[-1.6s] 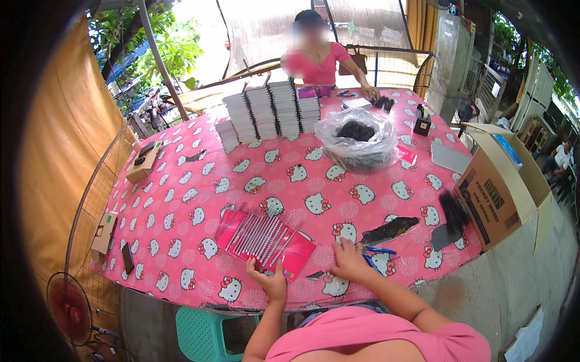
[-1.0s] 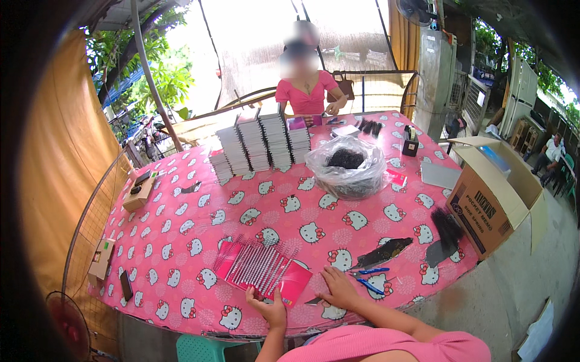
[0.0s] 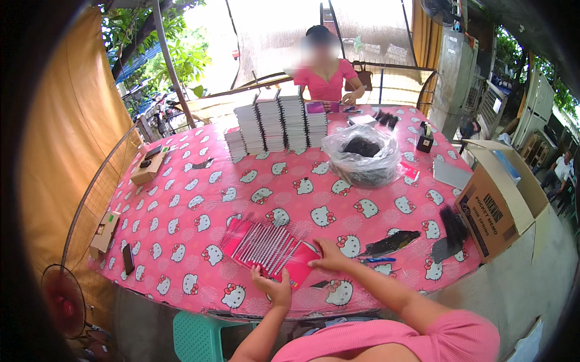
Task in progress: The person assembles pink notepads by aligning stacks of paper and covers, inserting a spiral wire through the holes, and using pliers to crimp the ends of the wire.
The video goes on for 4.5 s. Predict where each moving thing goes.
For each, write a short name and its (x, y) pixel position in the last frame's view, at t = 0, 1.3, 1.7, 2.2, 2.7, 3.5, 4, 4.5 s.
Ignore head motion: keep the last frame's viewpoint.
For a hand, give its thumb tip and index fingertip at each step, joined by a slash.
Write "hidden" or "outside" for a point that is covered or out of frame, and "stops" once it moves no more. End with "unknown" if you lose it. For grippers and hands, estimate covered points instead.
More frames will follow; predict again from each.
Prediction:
stack of pink spiral notepads: (275, 251) (270, 251) (275, 253) (290, 264) (300, 277) (298, 274) (299, 269) (303, 272)
left hand: (283, 270)/(256, 267) (289, 271)/(244, 265) (293, 274)/(246, 263) (301, 287)/(250, 266) (308, 296)/(297, 266) (304, 302)/(266, 267) (304, 293)/(269, 261) (306, 291)/(277, 261)
right hand: (308, 263)/(315, 239) (289, 262)/(280, 230) (295, 262)/(284, 233) (310, 280)/(305, 242) (318, 300)/(310, 258) (316, 299)/(314, 262) (309, 288)/(308, 260) (314, 291)/(312, 255)

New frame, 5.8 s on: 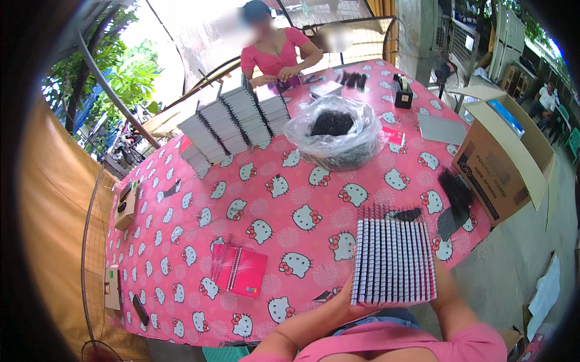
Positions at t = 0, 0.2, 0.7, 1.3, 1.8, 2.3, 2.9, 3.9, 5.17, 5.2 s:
stack of pink spiral notepads: (393, 261) (366, 247) (300, 156) (312, 140) (311, 140) (311, 141) (310, 141) (316, 139) stops
blue-handled pliers: hidden hidden (377, 270) (365, 111) (336, 100) (336, 103) stops
left hand: (365, 250)/(406, 265) (343, 226)/(380, 229) (282, 161)/(305, 149) (283, 142)/(301, 130) (287, 141)/(303, 132) (285, 139)/(304, 129) (282, 139)/(303, 129) (285, 135)/(309, 127) stops
right hand: (399, 241)/(380, 216) (388, 220)/(368, 199) (379, 282)/(384, 255) (374, 118)/(366, 106) (336, 108)/(333, 93) (340, 110)/(332, 94) (338, 109)/(337, 93) (343, 113)/(349, 93) (337, 110)/(344, 90) (338, 110)/(344, 91)

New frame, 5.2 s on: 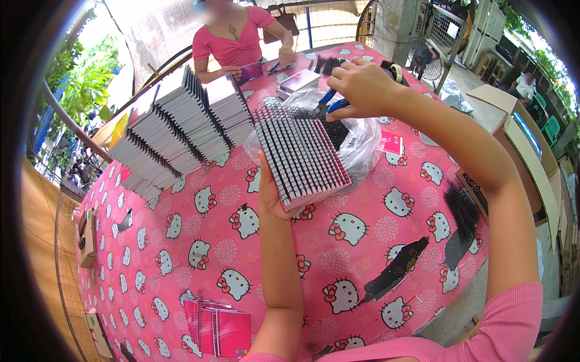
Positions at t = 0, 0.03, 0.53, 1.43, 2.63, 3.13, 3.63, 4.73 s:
stack of pink spiral notepads: (302, 162) (302, 162) (304, 162) (313, 162) (318, 162) (321, 163) stops
left hand: (258, 154)/(290, 141) (257, 154)/(290, 142) (259, 153)/(292, 141) (270, 149)/(301, 143) (276, 149)/(308, 143) (281, 147)/(313, 141) (282, 148)/(313, 142) (288, 147)/(318, 143)
right hand: (330, 115)/(339, 85) (330, 116)/(339, 86) (327, 117)/(340, 87) (334, 127)/(360, 103) (334, 123)/(347, 92) (335, 122)/(347, 88) stops

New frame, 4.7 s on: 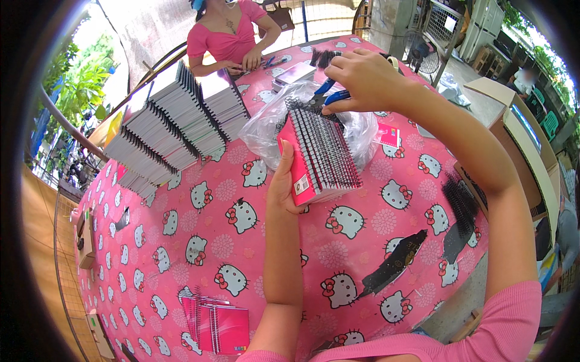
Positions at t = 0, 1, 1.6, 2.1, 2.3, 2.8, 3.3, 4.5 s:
stack of pink spiral notepads: (320, 156) (321, 157) (324, 156) (324, 157) (322, 155) (330, 200) (292, 267) (317, 271)
blue-handled pliers: (329, 94) (327, 92) (335, 91) (333, 100) (352, 88) (280, 98) (336, 215) (349, 226)
left hand: (282, 140)/(312, 136) (287, 140)/(315, 137) (291, 140)/(318, 138) (291, 141)/(318, 138) (285, 141)/(314, 137) (286, 188)/(318, 178) (268, 267)/(293, 247) (277, 268)/(305, 250)
right hand: (327, 110)/(339, 76) (326, 109)/(336, 74) (335, 112)/(351, 82) (333, 120)/(360, 92) (343, 102)/(362, 77) (289, 132)/(296, 113) (340, 227)/(337, 203) (356, 235)/(354, 219)

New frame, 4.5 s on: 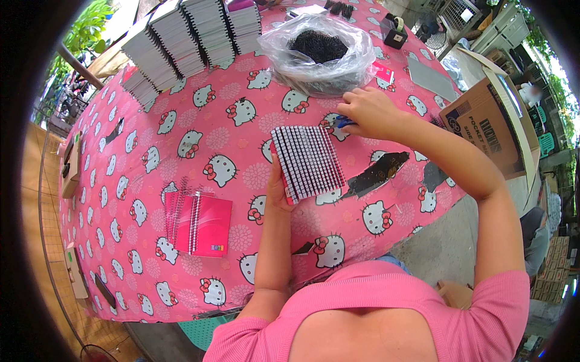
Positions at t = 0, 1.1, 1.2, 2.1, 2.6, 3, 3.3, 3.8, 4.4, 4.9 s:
stack of pink spiral notepads: (307, 163) (308, 163) (309, 164) (310, 162) (311, 162) (310, 161) (311, 162) (309, 163) (285, 158) (286, 155)
blue-handled pliers: (343, 122) (357, 135) (350, 122) (354, 135) (341, 122) (342, 123) (339, 121) (336, 119) (327, 130) (320, 138)
left hand: (271, 154)/(299, 143) (272, 153)/(302, 143) (272, 153)/(302, 143) (273, 152)/(302, 144) (274, 151)/(303, 143) (275, 151)/(303, 142) (277, 152)/(304, 143) (275, 152)/(304, 143) (262, 152)/(280, 143) (264, 148)/(283, 141)
right hand: (348, 132)/(348, 116) (344, 136)/(357, 135) (349, 133)/(352, 117) (346, 136)/(353, 130) (345, 129)/(343, 115) (342, 134)/(347, 117) (340, 130)/(345, 114) (343, 128)/(337, 106) (317, 124)/(317, 120) (314, 149)/(329, 144)

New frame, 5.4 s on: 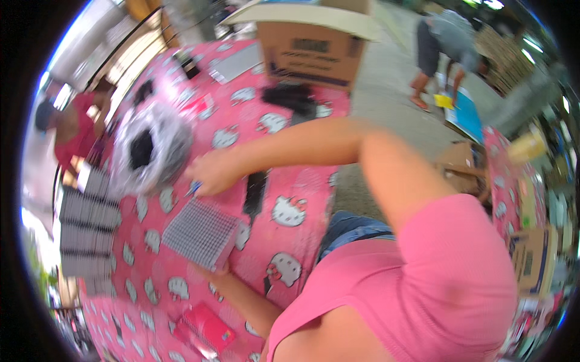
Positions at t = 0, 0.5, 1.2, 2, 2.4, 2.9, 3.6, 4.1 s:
blue-handled pliers: (195, 187) (195, 191) (191, 202) (182, 194) (182, 194) (200, 192) (200, 192) (180, 197)
left hand: (181, 252)/(189, 231) (184, 249)/(195, 223) stops
right hand: (200, 198)/(193, 178) (203, 193)/(188, 183) (195, 201)/(193, 186) (191, 194)/(175, 185) (188, 193)/(175, 186) (190, 205)/(197, 188) (192, 206)/(198, 191) (186, 202)/(177, 189)

